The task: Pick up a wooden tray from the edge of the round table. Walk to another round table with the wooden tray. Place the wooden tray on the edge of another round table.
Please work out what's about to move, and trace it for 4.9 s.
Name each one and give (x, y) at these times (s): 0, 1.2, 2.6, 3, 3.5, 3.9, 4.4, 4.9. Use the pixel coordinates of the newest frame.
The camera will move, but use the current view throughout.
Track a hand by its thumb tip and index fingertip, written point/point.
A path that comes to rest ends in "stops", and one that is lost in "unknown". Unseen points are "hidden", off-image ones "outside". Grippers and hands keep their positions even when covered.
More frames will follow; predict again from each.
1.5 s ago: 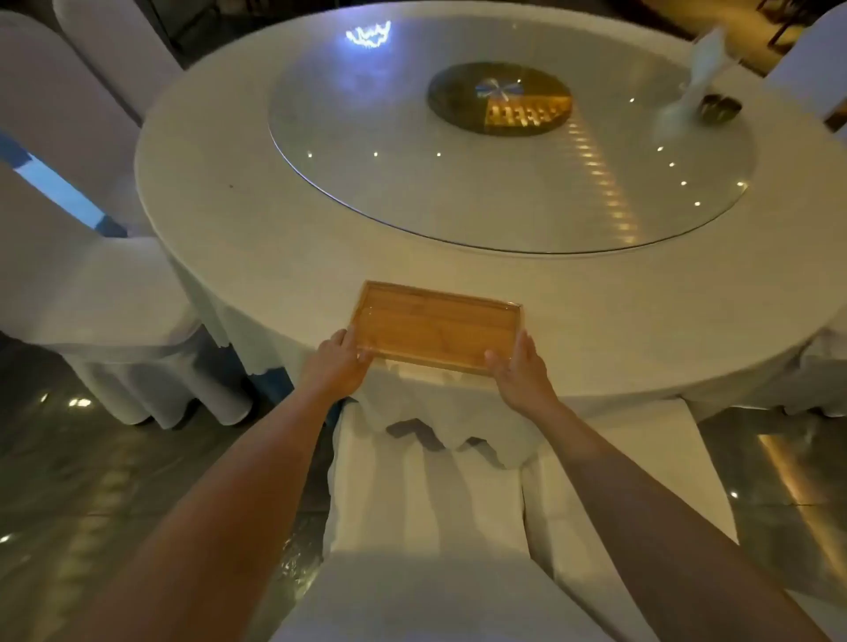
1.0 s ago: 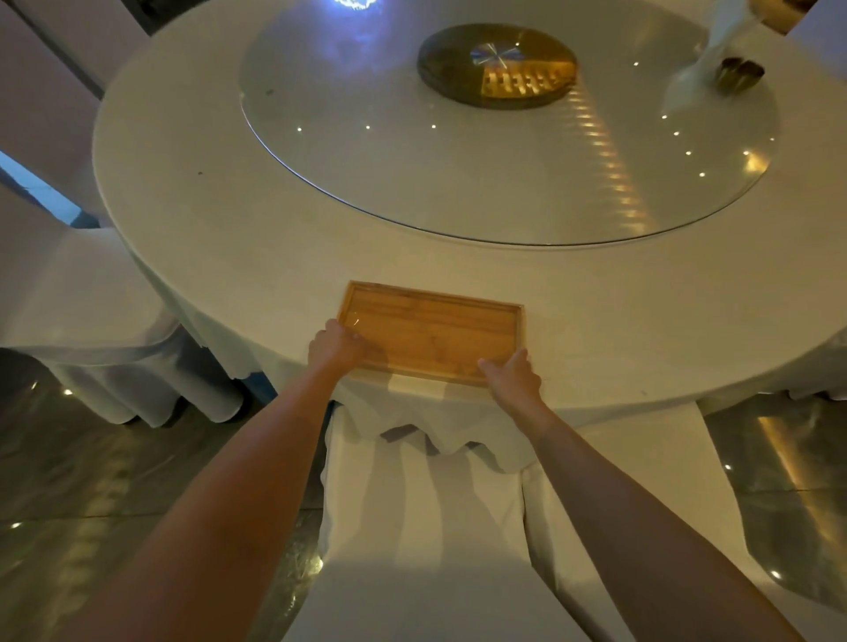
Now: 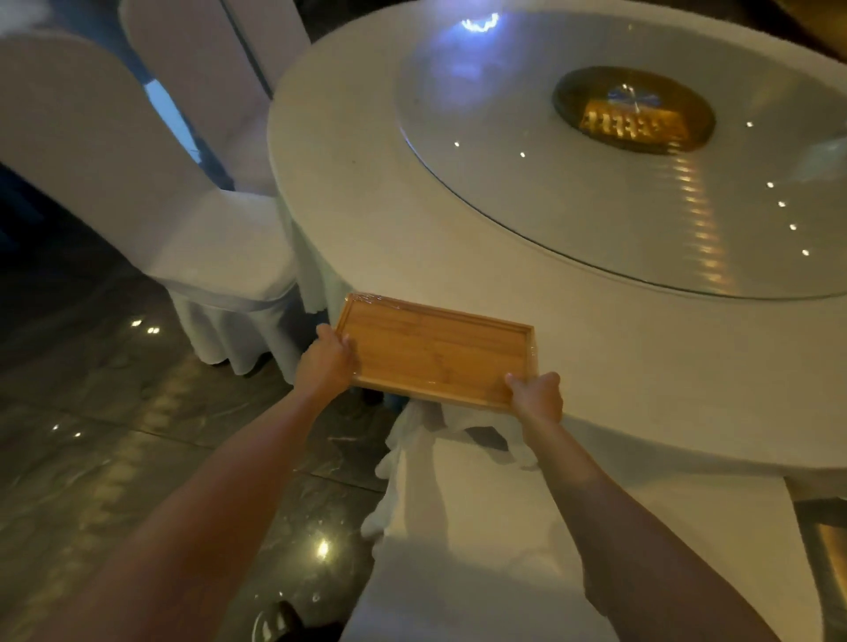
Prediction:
rectangular wooden tray: (438, 351) outside outside outside outside outside outside outside
left hand: (344, 331)/(336, 341) outside outside outside outside outside outside outside
right hand: (512, 372)/(535, 381) outside outside outside outside outside outside outside

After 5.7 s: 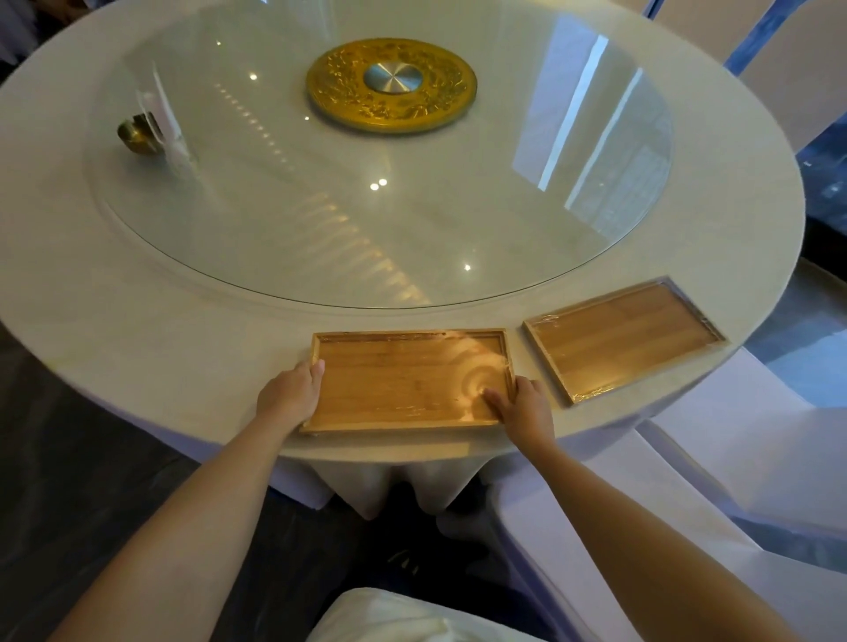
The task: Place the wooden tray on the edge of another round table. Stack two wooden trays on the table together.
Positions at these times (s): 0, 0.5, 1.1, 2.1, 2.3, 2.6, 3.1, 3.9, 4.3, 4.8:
rectangular wooden tray: (409, 380) (423, 387) (423, 387) (423, 387) (423, 387) (423, 387) (416, 403) (406, 426) (404, 426) (478, 402)
rectangular wooden tray: (623, 339) (623, 339) (619, 339) (574, 320) (512, 317) (427, 351) (409, 375) (408, 374) (408, 374) (495, 348)
left hand: (319, 357)/(306, 370) (426, 319)/(410, 325) (551, 333)/(519, 352) (486, 288)/(463, 310) (408, 289)/(389, 311) (325, 331)/(310, 350) (307, 356)/(296, 362) (326, 362)/(317, 379) (327, 360)/(321, 373) (417, 308)/(408, 327)
right hand: (485, 385)/(505, 392) (577, 337)/(598, 324) (700, 320)/(715, 328) (662, 327)/(666, 353) (602, 316)/(606, 346) (522, 338)/(522, 365) (504, 361)/(511, 381) (506, 359)/(503, 373) (503, 362)/(494, 380) (609, 372)/(584, 386)

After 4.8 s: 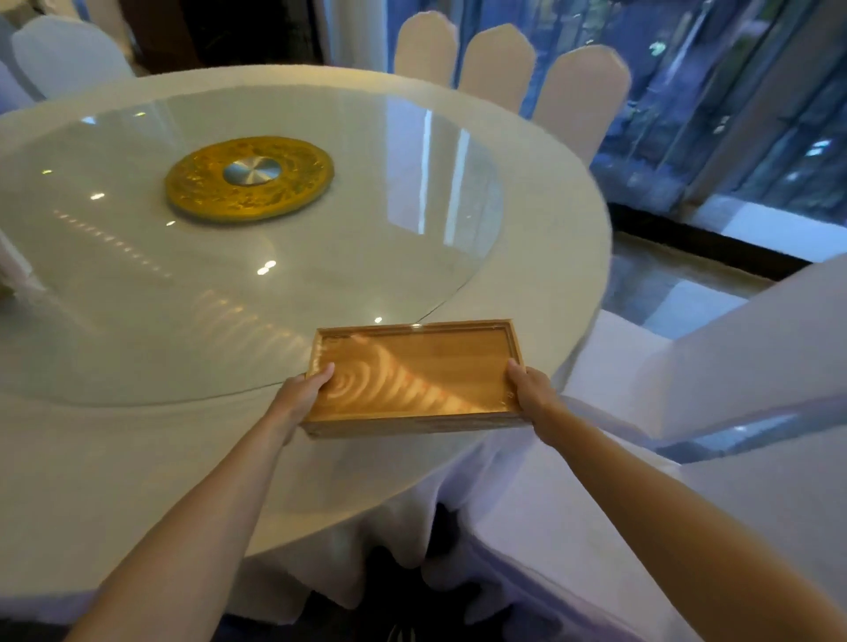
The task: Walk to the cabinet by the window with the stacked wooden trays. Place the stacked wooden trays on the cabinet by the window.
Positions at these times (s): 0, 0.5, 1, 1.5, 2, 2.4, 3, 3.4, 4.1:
rectangular wooden tray: (416, 424) outside outside hidden hidden outside outside outside outside
rectangular wooden tray: (416, 372) outside hidden hidden hidden hidden outside outside outside
rectangular wooden tray: (416, 432) (831, 483) outside hidden hidden outside outside outside outside
left hand: (335, 360)/(334, 381) (750, 328)/(694, 341) outside outside outside outside outside outside outside
right hand: (510, 360)/(499, 379) outside unknown

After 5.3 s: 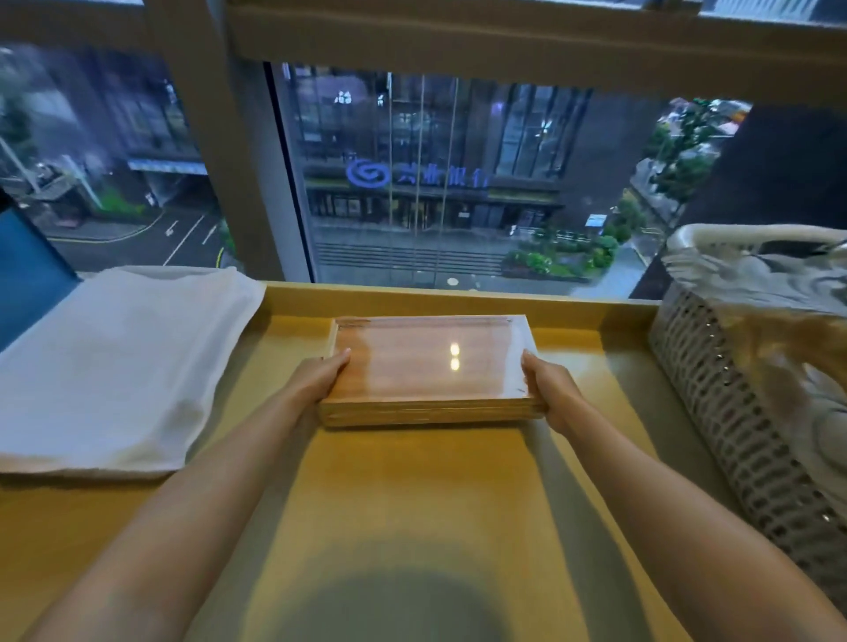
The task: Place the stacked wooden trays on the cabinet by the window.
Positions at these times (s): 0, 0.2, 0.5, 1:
rectangular wooden tray: (431, 413) (429, 398) (428, 385) (429, 384)
rectangular wooden tray: (431, 359) (428, 349) (429, 338) (428, 339)
rectangular wooden tray: (431, 421) (429, 406) (428, 392) (429, 391)
left hand: (350, 350)/(343, 369) (352, 339)/(346, 357) (355, 327)/(355, 344) (352, 318)/(361, 334)
right hand: (521, 354)/(511, 368) (513, 345)/(504, 358) (509, 342)/(502, 356) (511, 328)/(507, 342)

